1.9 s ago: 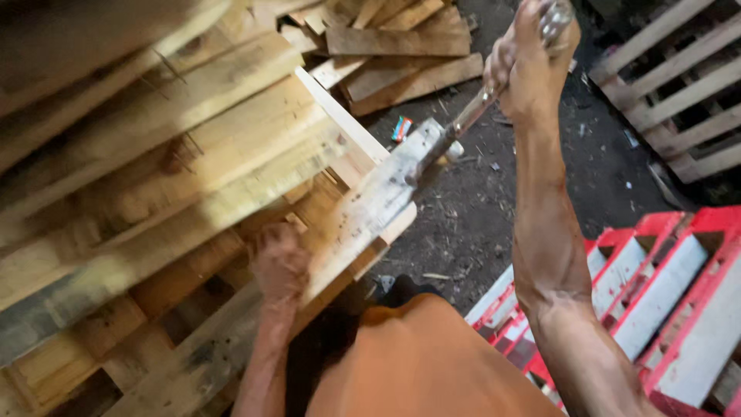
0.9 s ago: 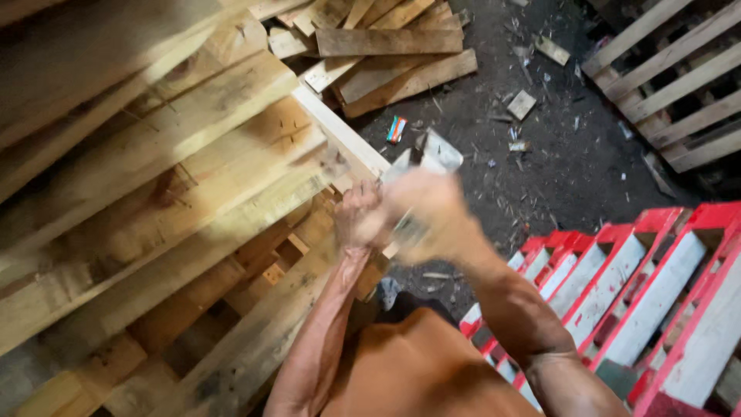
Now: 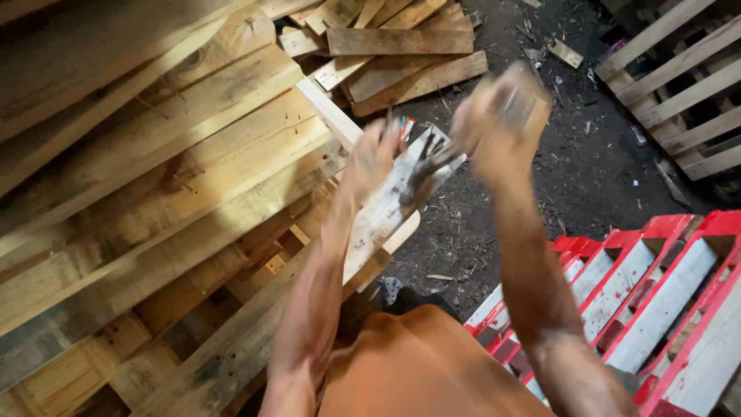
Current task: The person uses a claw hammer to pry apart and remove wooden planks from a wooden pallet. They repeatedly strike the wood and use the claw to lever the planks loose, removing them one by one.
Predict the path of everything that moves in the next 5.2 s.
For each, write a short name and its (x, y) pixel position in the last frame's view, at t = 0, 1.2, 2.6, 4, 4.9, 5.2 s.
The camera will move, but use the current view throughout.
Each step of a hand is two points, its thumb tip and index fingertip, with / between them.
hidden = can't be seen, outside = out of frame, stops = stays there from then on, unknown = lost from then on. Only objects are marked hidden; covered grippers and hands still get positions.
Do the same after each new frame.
steel claw hammer: (452, 151) (438, 142) (376, 235) outside outside outside
pale plank with dark gray stains: (249, 342) (249, 342) (249, 342) outside outside hidden
left hand: (395, 129)/(396, 148) (390, 116)/(392, 132) (309, 166)/(323, 186) outside outside outside
right hand: (467, 97)/(472, 117) (446, 97)/(457, 105) (385, 335)/(408, 306) outside/(95, 387) (21, 407)/(46, 372) outside

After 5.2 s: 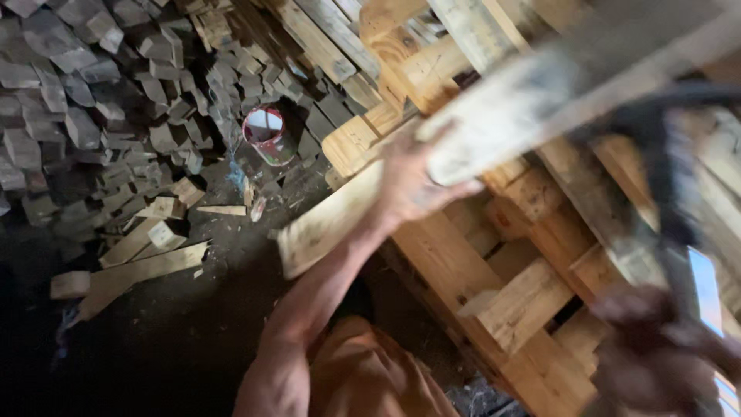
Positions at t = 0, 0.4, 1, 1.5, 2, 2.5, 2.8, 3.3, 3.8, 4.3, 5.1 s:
steel claw hammer: (683, 243) (442, 112) (449, 152) (649, 306) (661, 403) outside outside outside outside outside outside
pale plank with dark gray stains: (509, 122) (317, 74) hidden hidden hidden hidden hidden hidden hidden hidden hidden
long tan plank with protruding nails: hidden hidden hidden outside outside outside (611, 344) (592, 380) (582, 376) (618, 407) (610, 396)
left hand: (478, 194)/(457, 127) (327, 19)/outside (422, 42)/(436, 41) outside outside (740, 247)/outside (546, 249)/(557, 245) (555, 367)/(570, 348) outside outside outside
right hand: (665, 338)/(643, 306) (438, 156)/(447, 151) (442, 217)/(434, 171) (612, 318)/(613, 308) (623, 408)/(635, 400) outside outside outside outside outside outside

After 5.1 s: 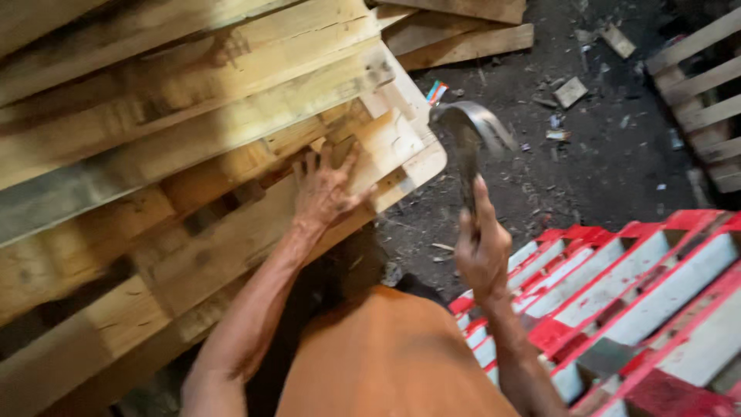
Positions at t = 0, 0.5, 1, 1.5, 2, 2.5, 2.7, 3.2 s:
steel claw hammer: (469, 180) (475, 179) (430, 178) (433, 184) (477, 138) (435, 155) (468, 145) (427, 174)
long tan plank with protruding nails: (203, 261) (204, 261) (194, 274) (197, 274) (209, 266) (198, 270) (202, 269) (163, 306)
right hand: (463, 216)/(479, 185) (458, 211)/(477, 175) (435, 212)/(442, 175) (439, 219)/(445, 187) (465, 184)/(481, 144) (443, 182)/(446, 152) (455, 186)/(469, 150) (426, 175)/(427, 144)

